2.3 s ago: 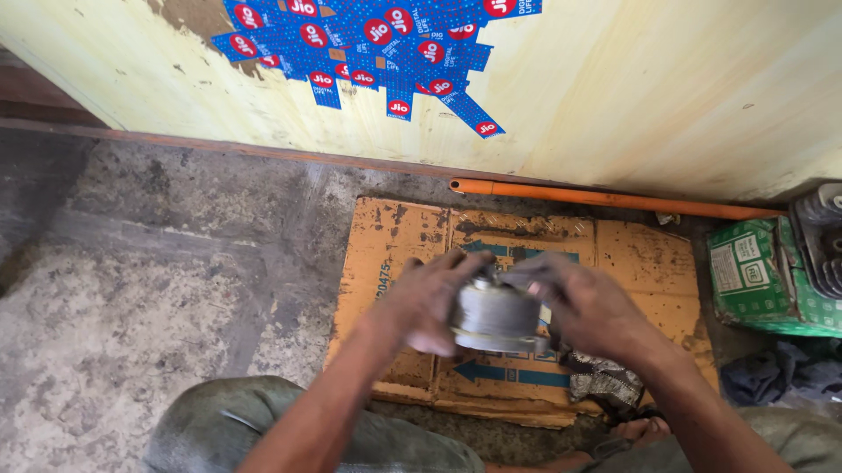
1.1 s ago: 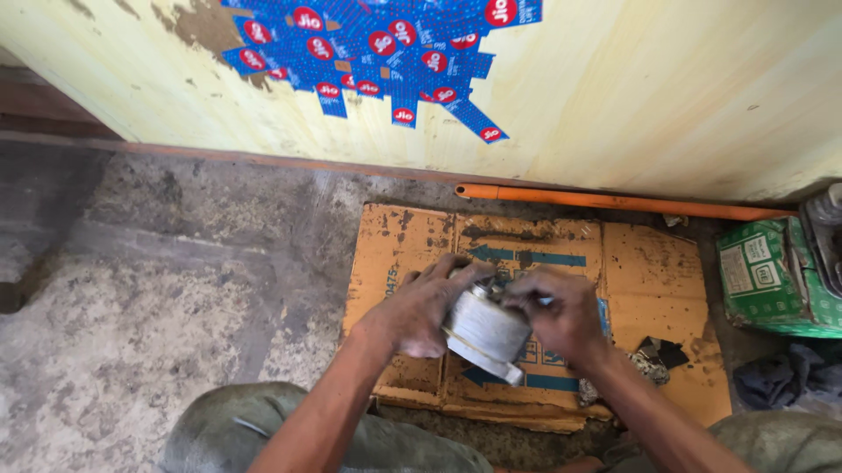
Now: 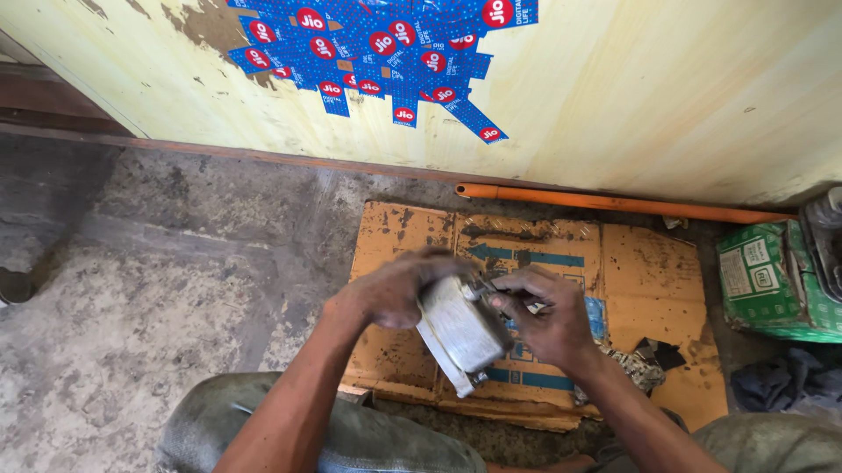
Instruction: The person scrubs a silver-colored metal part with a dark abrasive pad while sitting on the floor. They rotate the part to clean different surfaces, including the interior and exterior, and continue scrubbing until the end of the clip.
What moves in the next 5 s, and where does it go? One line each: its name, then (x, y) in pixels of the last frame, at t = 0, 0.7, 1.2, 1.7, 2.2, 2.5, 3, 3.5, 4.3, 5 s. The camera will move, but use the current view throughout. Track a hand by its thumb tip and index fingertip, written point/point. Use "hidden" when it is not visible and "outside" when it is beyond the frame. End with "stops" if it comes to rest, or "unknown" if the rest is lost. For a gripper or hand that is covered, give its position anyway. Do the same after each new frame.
silver metal engine cover: (462, 331) (445, 343) (437, 328) (439, 325) (438, 319) (441, 321) (426, 318) (429, 322) (425, 314) (422, 306)
dark abrasive pad: (491, 288) (494, 293) (451, 315) (466, 312) (466, 300) (482, 295) (480, 284) (448, 303) (468, 290) (453, 313)
left hand: (413, 315)/(480, 268) (439, 265)/(428, 276) (436, 242)/(428, 240) (433, 244)/(432, 247) (426, 252)/(425, 249) (428, 248)/(429, 248) (424, 239)/(420, 249) (433, 251)/(425, 247) (422, 246)/(415, 245) (414, 235)/(406, 236)
right hand: (497, 297)/(492, 290) (503, 297)/(488, 293) (469, 301)/(461, 304) (477, 299)/(469, 302) (477, 290)/(467, 292) (472, 292)/(469, 291) (490, 289)/(485, 279) (460, 295)/(458, 289) (478, 301)/(477, 292) (458, 290)/(454, 298)

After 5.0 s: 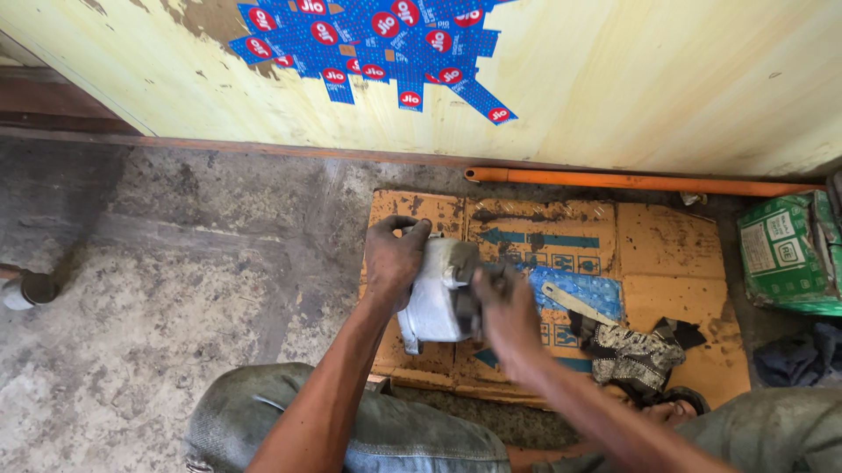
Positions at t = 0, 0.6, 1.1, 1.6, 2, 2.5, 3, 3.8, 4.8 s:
silver metal engine cover: (438, 293) (447, 291) (450, 293) (450, 293) (449, 301) (456, 293) (449, 302) (457, 303) (454, 293)
dark abrasive pad: (470, 300) (476, 296) (482, 285) (474, 279) (472, 293) (527, 245) (456, 285) (465, 310) (457, 289)
left hand: (427, 221)/(419, 223) (422, 225)/(412, 227) (428, 233)/(416, 230) (435, 228)/(429, 227) (447, 228)/(443, 229) (445, 226)/(441, 229) (451, 227)/(443, 226) (457, 229)/(450, 227) (421, 236)/(453, 243)
right hand: (475, 276)/(470, 284) (483, 287)/(480, 296) (487, 275)/(488, 281) (496, 266)/(475, 274) (488, 269)/(477, 273) (531, 244)/(525, 239) (468, 278)/(462, 274) (497, 290)/(475, 282) (461, 292)/(465, 286)

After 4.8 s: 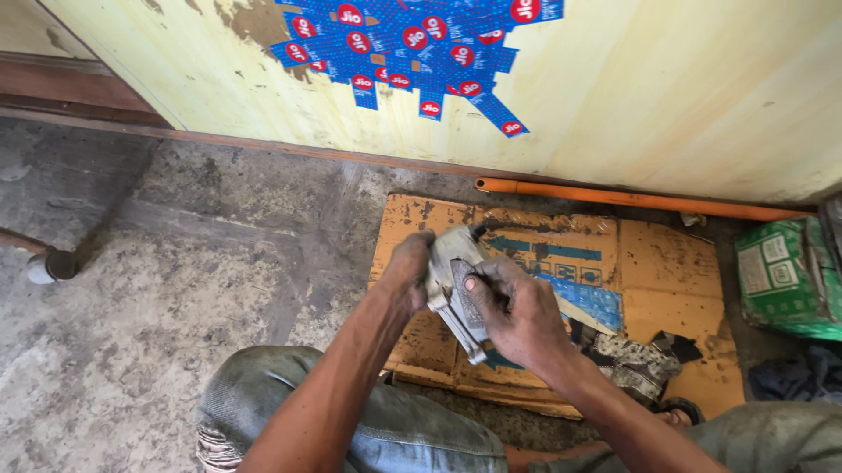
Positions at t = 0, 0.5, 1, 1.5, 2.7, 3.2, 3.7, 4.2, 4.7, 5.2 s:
silver metal engine cover: (459, 289) (468, 285) (483, 290) (493, 310) (494, 311) (487, 310) (490, 313) (487, 317) (483, 285) (471, 281)
dark abrasive pad: (466, 282) (451, 259) (489, 234) (476, 244) (472, 267) (477, 269) (477, 278) (474, 278) (511, 223) (498, 248)
left hand: (432, 232)/(462, 242) (442, 226)/(463, 229) (442, 235)/(471, 237) (461, 237)/(486, 241) (469, 241)/(483, 245) (466, 243)/(487, 251) (473, 244)/(488, 257) (483, 255)/(494, 262) (452, 201)/(493, 231) (454, 213)/(484, 244)
right hand: (469, 285)/(473, 281) (461, 271)/(461, 261) (484, 251)/(484, 234) (472, 269)/(478, 266) (478, 292)/(482, 284) (472, 297)/(469, 297) (480, 300)/(482, 304) (473, 304)/(468, 303) (490, 249)/(489, 249) (490, 273)/(488, 270)

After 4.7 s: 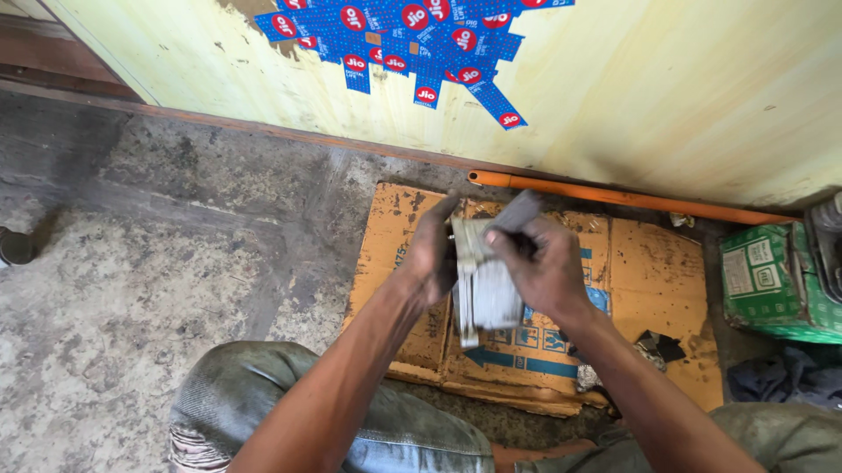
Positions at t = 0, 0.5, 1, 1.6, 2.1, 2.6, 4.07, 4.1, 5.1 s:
silver metal engine cover: (485, 280) (473, 275) (466, 282) (468, 288) (472, 296) (468, 295) (474, 285) stops
dark abrasive pad: (516, 217) (502, 243) (474, 250) (474, 254) (477, 266) (478, 265) (486, 243) stops
left hand: (455, 193)/(497, 224) (456, 206)/(486, 238) (458, 210)/(484, 238) (467, 233)/(492, 245) (480, 247)/(490, 246) (470, 229)/(490, 248) (458, 227)/(485, 235) stops
right hand: (493, 243)/(492, 243) (493, 267)/(491, 264) (467, 276)/(476, 278) (467, 284)/(484, 284) (472, 304)/(469, 293) (476, 288)/(481, 282) (473, 260)/(479, 255) (473, 256)/(479, 250) (471, 259)/(475, 258)

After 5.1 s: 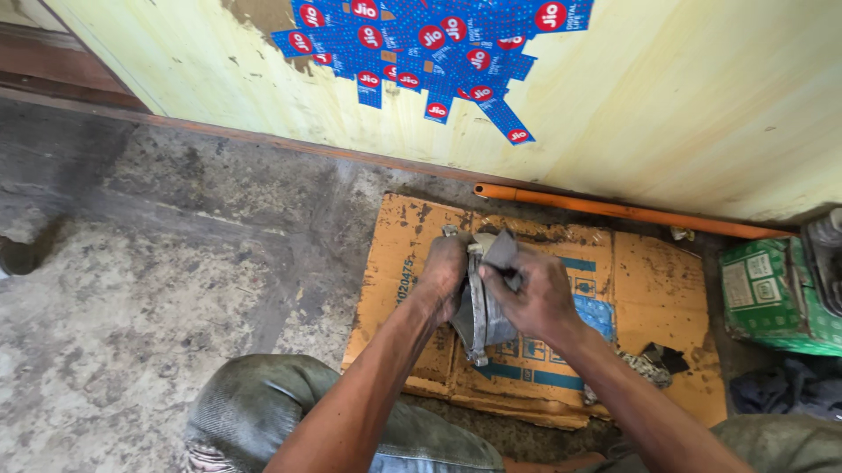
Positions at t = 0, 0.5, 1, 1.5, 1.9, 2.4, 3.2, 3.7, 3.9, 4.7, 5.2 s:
silver metal engine cover: (482, 297) (485, 293) (489, 297) (487, 296) (485, 282) (487, 328) (483, 297) (481, 293) (476, 296) (468, 277) (473, 277)
dark abrasive pad: (500, 254) (504, 253) (506, 257) (513, 270) (514, 270) (508, 269) (513, 249) (485, 257) (479, 260) (467, 284) (483, 266)
left hand: (471, 239)/(494, 247) (470, 243)/(495, 249) (475, 242)/(493, 251) (467, 238)/(485, 249) (480, 246)/(493, 265) (490, 268)/(508, 287) (474, 247)/(485, 255) (465, 238)/(478, 247) (459, 240)/(469, 248) (430, 228)/(441, 228) (438, 230)/(453, 232)
right hand: (481, 274)/(484, 272) (485, 269)/(495, 276) (485, 276)/(493, 278) (500, 300)/(509, 295) (499, 292)/(502, 285) (491, 293)/(495, 290) (501, 270)/(517, 217) (495, 288)/(504, 224) (497, 302)/(486, 240) (488, 319)/(469, 276) (485, 326)/(464, 271)

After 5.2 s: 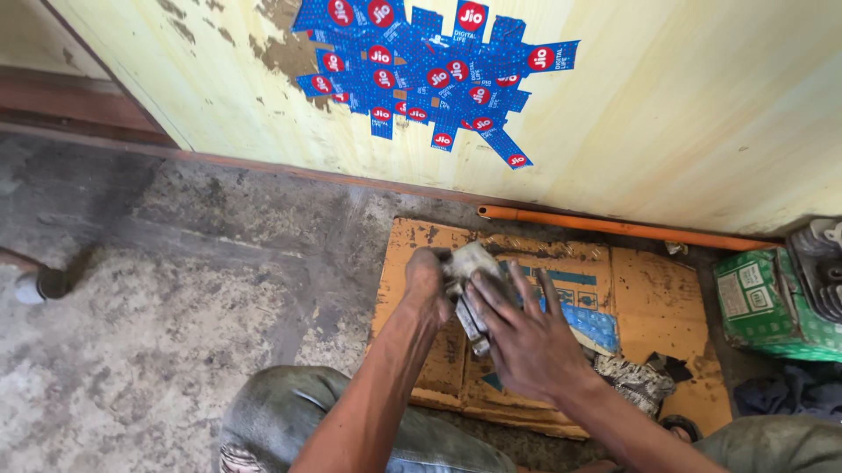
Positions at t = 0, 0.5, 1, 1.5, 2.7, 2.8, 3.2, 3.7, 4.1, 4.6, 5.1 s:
silver metal engine cover: (475, 294) (501, 287) (494, 286) (460, 303) stops
dark abrasive pad: (484, 282) (530, 278) (520, 270) (537, 293) (521, 306) (518, 299) (523, 303) (528, 291) (503, 288) (515, 303) (516, 297)
left hand: (442, 250)/(456, 252) (475, 249)/(489, 261) (518, 326)/(515, 252) (510, 327)/(492, 255) (506, 319)/(494, 266) (508, 316)/(497, 263) (515, 322)/(496, 257) (510, 329)/(486, 268) (505, 305)/(492, 251) (508, 321)/(491, 252) (515, 320)/(485, 257)
right hand: (486, 339)/(467, 287) (523, 292)/(529, 249) (520, 280)/(517, 258) (538, 290)/(530, 276) (520, 309)/(518, 303) (519, 300)/(516, 297) (520, 305)/(520, 299) (526, 284)/(519, 287) (508, 291)/(504, 285) (516, 306)/(510, 304) (511, 297)/(508, 294)

